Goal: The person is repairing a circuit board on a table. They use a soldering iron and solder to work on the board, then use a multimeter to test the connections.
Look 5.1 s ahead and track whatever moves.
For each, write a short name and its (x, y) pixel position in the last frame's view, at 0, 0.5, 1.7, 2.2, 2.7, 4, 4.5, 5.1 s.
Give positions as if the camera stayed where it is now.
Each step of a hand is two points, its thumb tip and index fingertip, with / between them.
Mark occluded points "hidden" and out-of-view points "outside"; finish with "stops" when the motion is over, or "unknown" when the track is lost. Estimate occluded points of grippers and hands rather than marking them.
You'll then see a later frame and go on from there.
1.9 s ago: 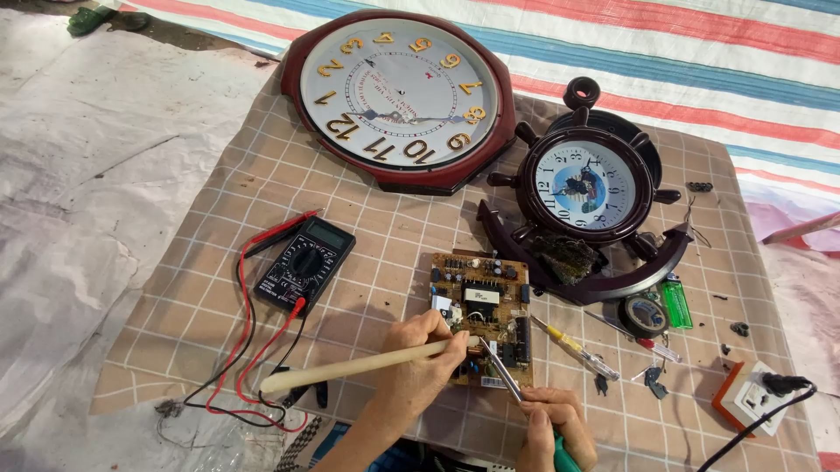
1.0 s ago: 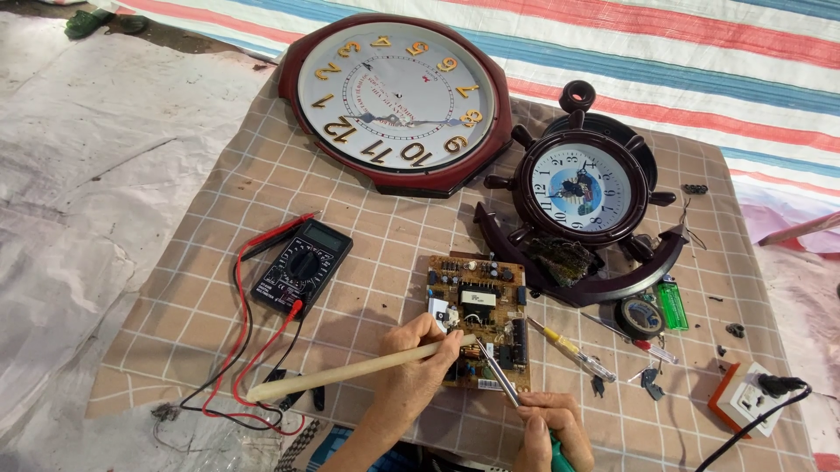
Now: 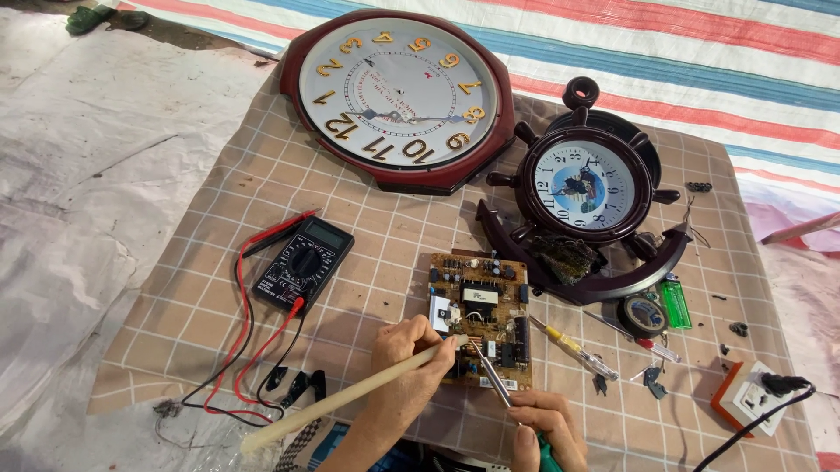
translucent glue stick: (354, 391) (353, 393) (349, 388) (348, 390) (348, 387) (429, 275) (438, 255) (403, 296)
green soldering iron: (526, 427) (525, 429) (525, 431) (527, 427) (528, 429) (720, 335) (726, 345) (695, 354)
left hand: (457, 341)/(441, 356) (454, 341)/(440, 358) (453, 341)/(438, 358) (454, 343)/(439, 360) (456, 342)/(439, 360) (444, 199)/(454, 201) (447, 194)/(460, 191) (449, 209)/(462, 185)
right hand: (522, 424)/(513, 421) (518, 419)/(510, 417) (522, 421)/(512, 426) (521, 412)/(512, 419) (525, 417)/(516, 422) (756, 337)/(711, 307) (764, 347)/(712, 319) (604, 369)/(617, 344)

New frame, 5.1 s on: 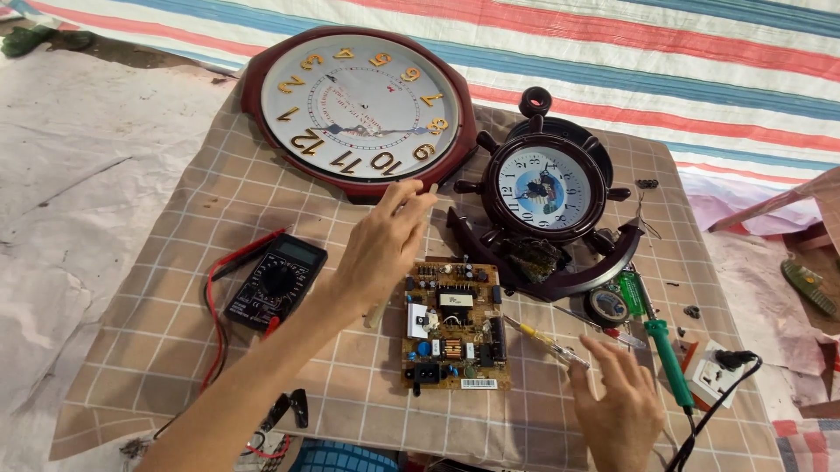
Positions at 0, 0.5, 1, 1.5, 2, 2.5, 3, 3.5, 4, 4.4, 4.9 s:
translucent glue stick: (378, 309) (408, 254) stops
yellow tester screwdriver: (546, 342) (568, 355) (546, 335) (527, 357) (559, 398) (578, 389) (542, 353) (532, 367) (524, 361) (522, 343) (531, 337)
brown circuit board: (454, 325) (454, 325) (456, 328) (446, 347) (473, 380) (485, 374) (454, 335) (451, 338) (440, 332) (442, 326) (441, 320)
left hand: (420, 219)/(432, 196) (383, 339)/(384, 313) (405, 360)/(392, 317) (400, 369)/(384, 328) (440, 413)/(425, 374) (455, 405)/(447, 370) (403, 342)/(404, 318) (402, 335)/(409, 306) (381, 336)/(392, 304) (394, 334)/(395, 306) (394, 333)/(393, 309)
right hand: (576, 366)/(587, 341) (582, 377)/(587, 367) (548, 365)/(537, 355) (529, 393)/(522, 387) (554, 433)/(554, 422) (569, 426)/(567, 418) (536, 378)/(536, 366) (525, 393)/(524, 384) (519, 384)/(516, 375) (515, 370)/(509, 360) (524, 361)/(517, 347)

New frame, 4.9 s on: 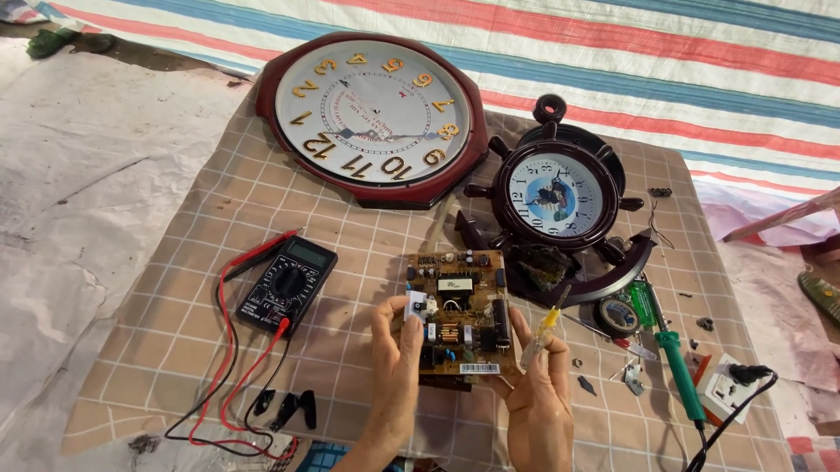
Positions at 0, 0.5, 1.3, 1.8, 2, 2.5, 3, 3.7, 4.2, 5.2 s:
yellow tester screwdriver: (545, 329) (546, 335) (556, 373) (571, 340) (555, 367) (550, 363) (550, 381) (523, 370) (524, 378) (564, 369)
brown circuit board: (457, 312) (459, 318) (475, 343) (480, 339) (482, 338) (482, 331) (481, 322) (473, 319) (478, 323) (478, 333)
left hand: (411, 323)/(408, 302) (420, 331)/(412, 309) (434, 374)/(430, 326) (433, 362)/(430, 322) (436, 363)/(434, 327) (442, 364)/(438, 330) (465, 372)/(449, 325) (441, 328)/(433, 292) (444, 350)/(438, 299) (427, 341)/(416, 298)
right hand: (538, 353)/(531, 339) (540, 361)/(536, 354) (547, 403)/(550, 393) (613, 351)/(601, 337) (599, 352)/(585, 352) (588, 359)/(577, 357) (584, 386)/(580, 383) (569, 362)/(553, 360) (570, 375)/(551, 369) (584, 367)/(571, 362)

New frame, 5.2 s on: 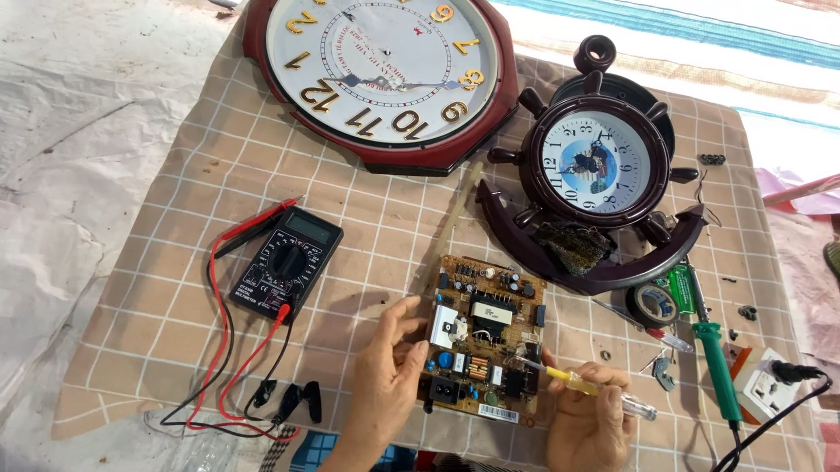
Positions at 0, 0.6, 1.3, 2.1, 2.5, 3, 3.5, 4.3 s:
yellow tester screwdriver: (585, 387) (556, 386) (555, 377) (629, 293) (635, 332) (621, 378) (583, 405) (582, 386)
anchor-shaped ship wheel clock: (596, 164) (596, 164) (596, 164) (589, 154) (582, 144) stops
left hand: (427, 345)/(416, 295) (435, 367)/(430, 307) (433, 357)/(425, 294) (431, 363)/(425, 301) (427, 367)/(417, 304) (438, 370)/(422, 305) (429, 352)/(421, 309) (439, 352)/(424, 305)
right hand: (611, 387)/(595, 380) (577, 382)/(563, 379) (569, 369)/(558, 371) (663, 287)/(651, 292) (652, 322)/(649, 327) (640, 364)/(631, 377) (589, 388)/(588, 391) (592, 370)/(586, 378)

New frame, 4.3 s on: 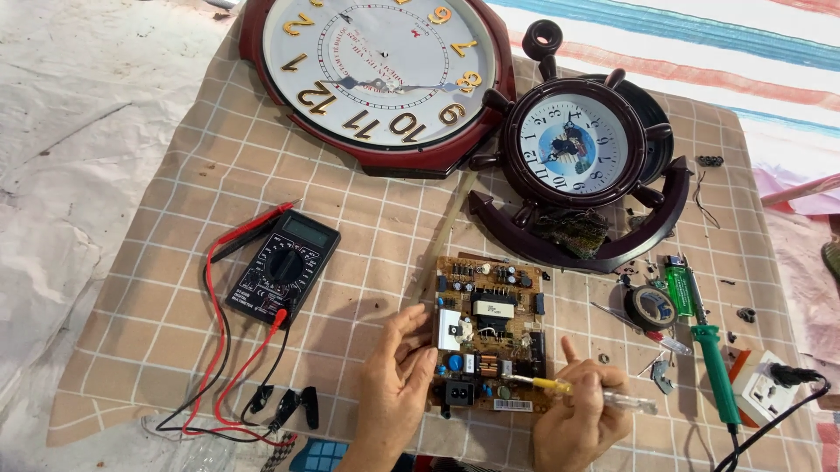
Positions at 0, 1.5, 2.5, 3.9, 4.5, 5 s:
left hand: (435, 358)/(419, 311) (444, 352)/(437, 318) stops

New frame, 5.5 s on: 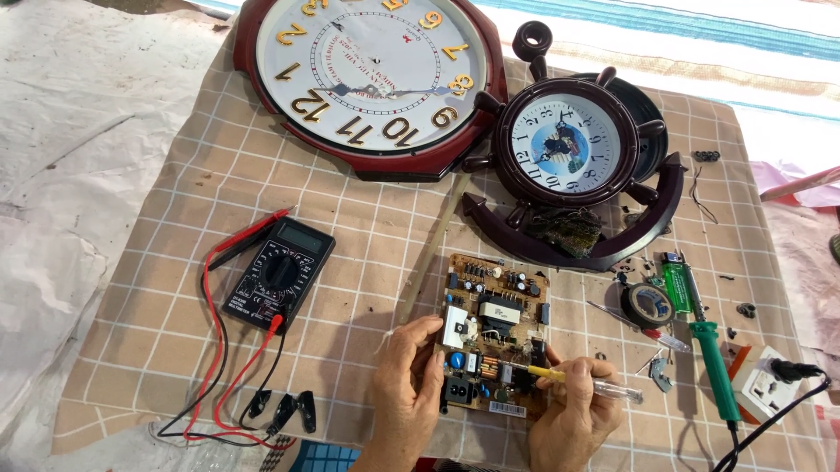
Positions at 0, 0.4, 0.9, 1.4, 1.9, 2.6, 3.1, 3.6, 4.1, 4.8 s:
translucent glue stick: (433, 243) (433, 243) (433, 243) (433, 243) (433, 243) (433, 243) (433, 243) (433, 243) (454, 228) (404, 297)
green soldering iron: (705, 338) (705, 338) (705, 338) (705, 338) (705, 338) (705, 338) (705, 338) (705, 338) (718, 343) (729, 335)
yellow tester screwdriver: (570, 382) (570, 379) (571, 381) (571, 381) (576, 413) (610, 367) (591, 351) (577, 352) stops
left hand: (442, 356)/(435, 323) (441, 355)/(434, 323) (440, 355)/(435, 324) (442, 357)/(435, 325) (441, 360)/(436, 329) (445, 370)/(445, 336) (451, 371)/(447, 336) (447, 362)/(449, 334) (458, 241)/(448, 213) (420, 282)/(434, 247)
right hand: (580, 365)/(573, 368) (577, 364)/(573, 369) (581, 363)/(575, 371) (574, 367)/(569, 373) (579, 388)/(570, 393) (610, 378)/(615, 355) (572, 366)/(586, 345) (562, 366)/(586, 335) (712, 372)/(739, 350) (733, 354)/(774, 308)

